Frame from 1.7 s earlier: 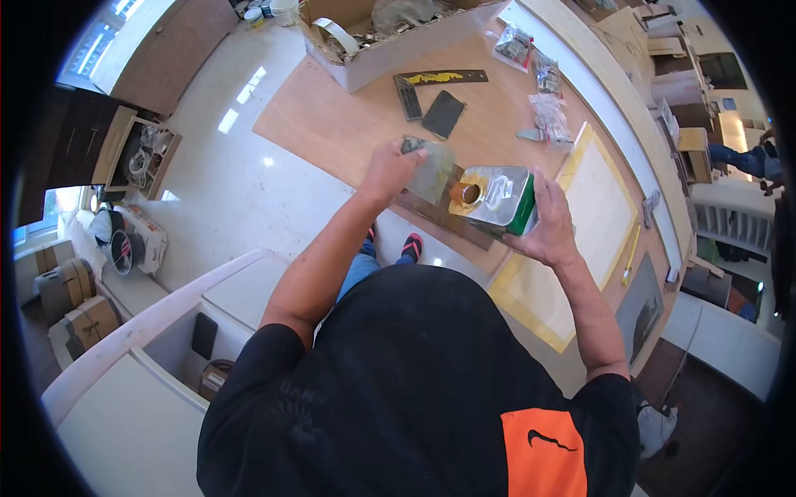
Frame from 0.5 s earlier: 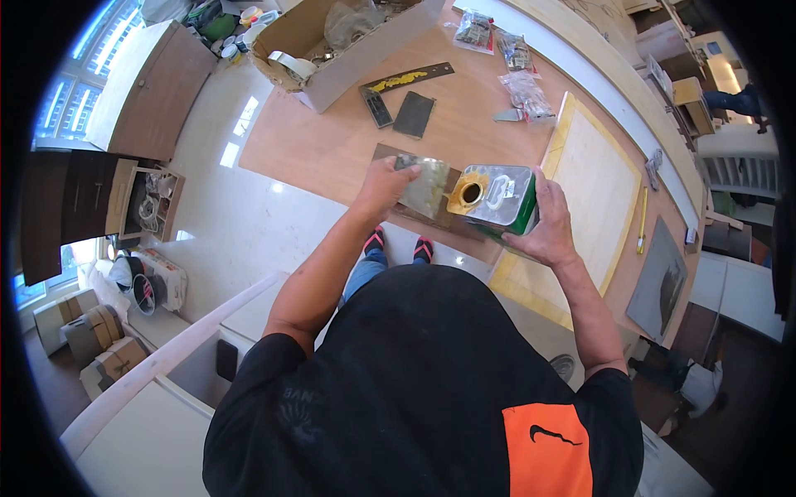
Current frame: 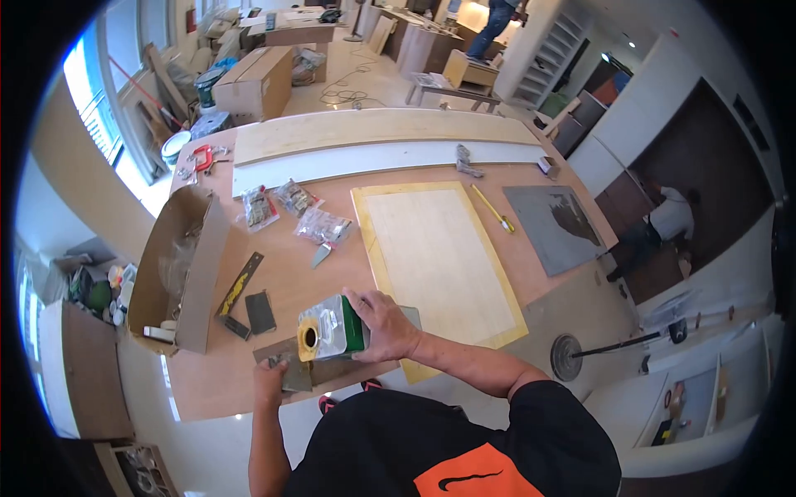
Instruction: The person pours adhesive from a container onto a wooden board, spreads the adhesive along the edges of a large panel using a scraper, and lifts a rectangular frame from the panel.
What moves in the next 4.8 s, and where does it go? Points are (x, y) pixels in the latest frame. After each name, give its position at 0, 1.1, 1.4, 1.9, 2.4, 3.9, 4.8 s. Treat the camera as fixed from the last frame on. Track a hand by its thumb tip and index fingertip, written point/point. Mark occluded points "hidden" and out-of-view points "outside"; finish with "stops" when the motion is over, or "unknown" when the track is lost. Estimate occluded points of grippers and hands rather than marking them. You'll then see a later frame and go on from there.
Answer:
green metal adhesive can: (333, 329) (302, 262) (299, 253) (303, 264) stops
flat metal scraper: (292, 372) (286, 364) (288, 375) (287, 366) (277, 369) (590, 297) (606, 248)
small brown wooden board: (317, 363) (317, 363) (317, 363) (314, 357) (320, 370) (578, 306) (591, 262)
left hand: (285, 361)/(286, 357) (284, 373)/(281, 374) (287, 373)/(285, 371) (285, 372)/(284, 371) (275, 375)/(274, 374) (585, 301)/(591, 296) (604, 252)/(606, 248)
right hand: (357, 352)/(349, 288) (301, 269)/(322, 214) (300, 269)/(325, 218) (344, 340)/(363, 317) (358, 341)/(359, 341) (606, 319)/(600, 319) (608, 257)/(604, 259)

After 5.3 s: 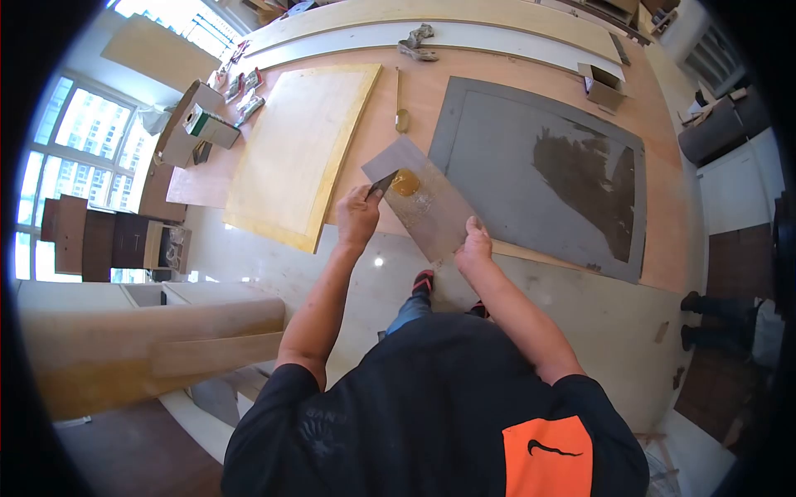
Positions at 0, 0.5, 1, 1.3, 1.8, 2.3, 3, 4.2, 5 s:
flat metal scraper: (381, 185) (362, 180) (371, 186) (373, 190) (382, 201) (381, 197) (384, 192) (383, 193) (369, 201)
small brown wooden board: (422, 200) (388, 185) stops
large grey panel: (542, 174) (542, 174) (538, 167) (542, 174) (545, 186) (546, 188) (544, 185) (539, 191) (542, 180)
left hand: (378, 191)/(376, 189) (359, 185)/(357, 183) (366, 192)/(366, 189) (370, 196)/(370, 192) (379, 205)/(379, 202) (378, 202)/(377, 200) (382, 191)/(383, 193) (381, 190)/(377, 189) (367, 201)/(365, 202)
right hand: (472, 215)/(469, 214) (406, 224)/(403, 230) (451, 234)/(458, 208) (462, 248)/(466, 223) (472, 250)/(474, 228) (467, 252)/(474, 230) (635, 270)/(653, 267) (636, 274)/(644, 277) (553, 233)/(556, 232)

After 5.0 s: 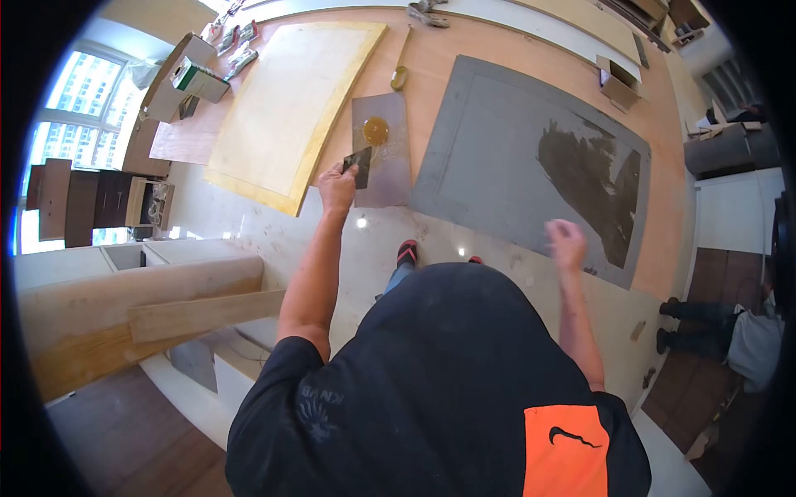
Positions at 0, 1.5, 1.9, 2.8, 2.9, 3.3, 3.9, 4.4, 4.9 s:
flat metal scraper: (358, 166) (403, 159) (491, 197) (471, 220) (469, 222) (457, 221) (448, 226) (460, 223) (466, 218)
small brown wooden board: (381, 150) (482, 177) (519, 204) (495, 200) (493, 198) (505, 193) (518, 199) (519, 209) (533, 224)
left hand: (356, 167)/(354, 167) (393, 163)/(399, 159) (473, 201)/(484, 198) (457, 234)/(466, 224) (451, 236)/(460, 226) (445, 234)/(453, 219) (436, 244)/(447, 230) (449, 235)/(455, 227) (459, 231)/(463, 225)
right hand: (550, 223)/(552, 222) (504, 209)/(503, 205) (555, 218)/(557, 219) (535, 195)/(537, 193) (533, 194)/(536, 191) (547, 195)/(550, 194) (557, 211)/(559, 213) (560, 220)/(562, 221) (572, 236)/(573, 237)

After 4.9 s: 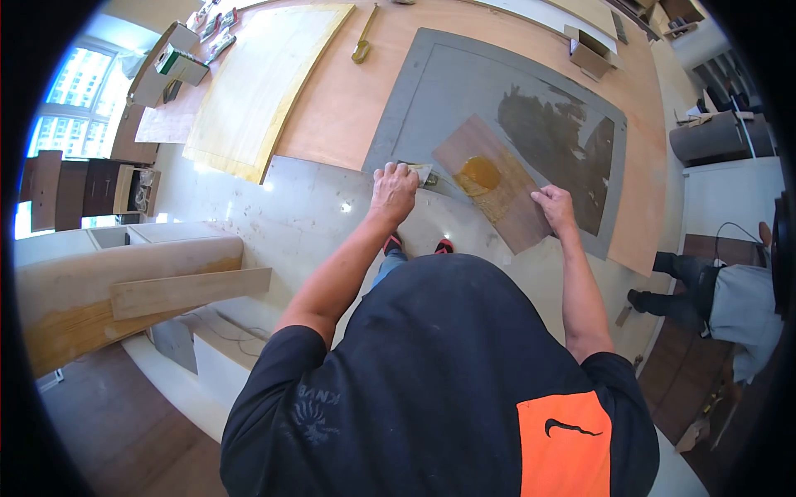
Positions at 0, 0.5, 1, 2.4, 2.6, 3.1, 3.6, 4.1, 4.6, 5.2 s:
flat metal scraper: (415, 174) (429, 189) (386, 166) (361, 168) (367, 155) (369, 172) (376, 159) (385, 159) (380, 153) (365, 146)
left hand: (408, 186)/(413, 181) (419, 203)/(431, 193) (378, 176)/(387, 164) (362, 180)/(373, 174) (360, 166)/(367, 153) (372, 188)/(374, 178) (373, 171)/(376, 168) (380, 169)/(383, 168) (377, 160)/(388, 154) (354, 152)/(360, 147)
right hand: (533, 194)/(535, 196) (543, 210)/(544, 214) (542, 208)/(544, 213) (527, 215)/(528, 221) (527, 216)/(528, 221) (524, 214)/(526, 221) (524, 212)/(525, 218) (531, 218)/(533, 224) (538, 216)/(537, 221) (538, 216)/(539, 221)

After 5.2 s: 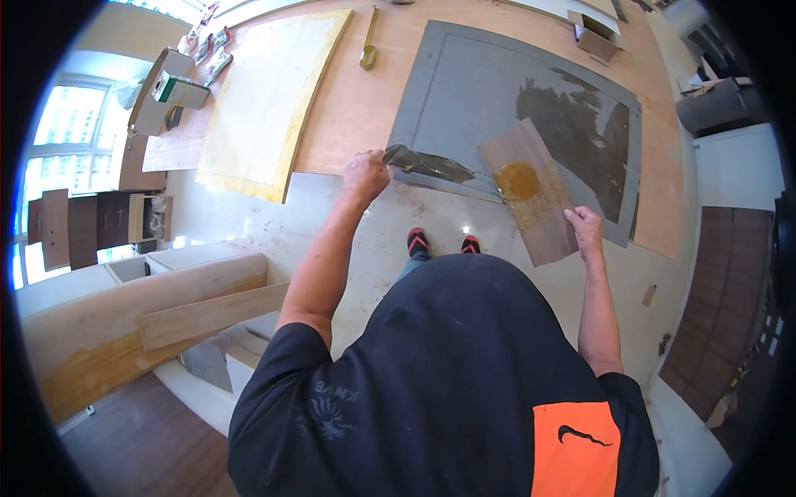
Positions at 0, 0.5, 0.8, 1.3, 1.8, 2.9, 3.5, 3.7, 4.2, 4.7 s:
flat metal scraper: (388, 157) (428, 173) (430, 163) (453, 190) (477, 187) (497, 196) (520, 203) (509, 202) (489, 204) (496, 194)
small brown wooden board: (529, 191) (539, 195) (544, 198) (552, 202) (560, 203) (534, 176) (536, 175) (535, 162) (542, 162) (557, 161)
left hand: (378, 164)/(383, 159) (422, 182)/(423, 180) (425, 171)/(423, 163) (444, 202)/(447, 199) (468, 201)/(481, 188) (488, 213)/(498, 198) (516, 224)/(523, 206) (506, 221)/(511, 205) (486, 224)/(492, 207) (490, 211)/(498, 195)
right hand: (566, 212)/(568, 216) (575, 216)/(575, 220) (580, 219)/(580, 224) (588, 226)/(587, 229) (594, 228)/(593, 231) (577, 181)/(580, 183) (573, 169)/(573, 171) (580, 159)/(581, 161) (586, 166)/(586, 168) (597, 168)/(598, 170)

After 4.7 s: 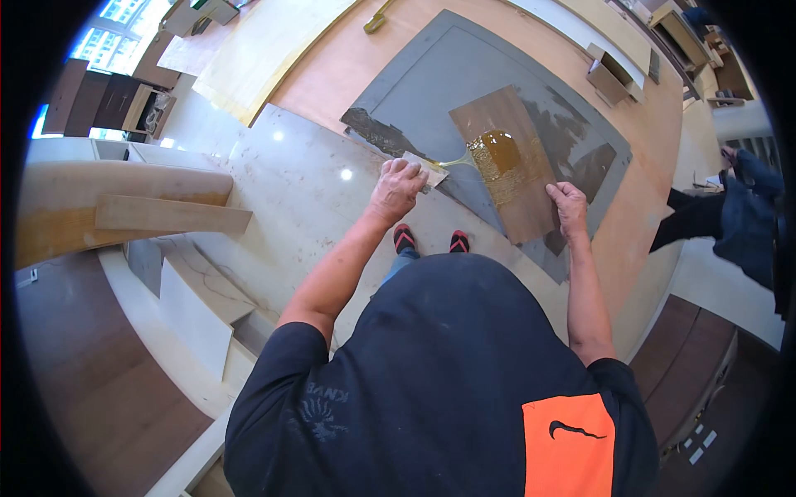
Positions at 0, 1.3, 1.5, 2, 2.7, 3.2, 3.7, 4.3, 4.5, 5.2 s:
flat metal scraper: (425, 171) (425, 167) (425, 165) (417, 165) (387, 141) (441, 171) (421, 152) (347, 113) (368, 122) (359, 115)
small brown wooden board: (506, 165) (509, 203) (507, 205) (502, 207) (504, 210) (516, 210) stops
left hand: (413, 186)/(426, 173) (410, 179)/(423, 168) (411, 176)/(423, 165) (402, 177)/(415, 167) (382, 147)/(384, 142) (431, 183)/(433, 183) (415, 160)/(415, 161) (345, 118)/(346, 117) (363, 127)/(362, 128) (358, 125)/(359, 124)
right hand: (548, 187)/(548, 190) (548, 224)/(549, 228) (546, 227)/(547, 232) (541, 231)/(541, 235) (542, 235)/(544, 240) (553, 237)/(552, 239) stops

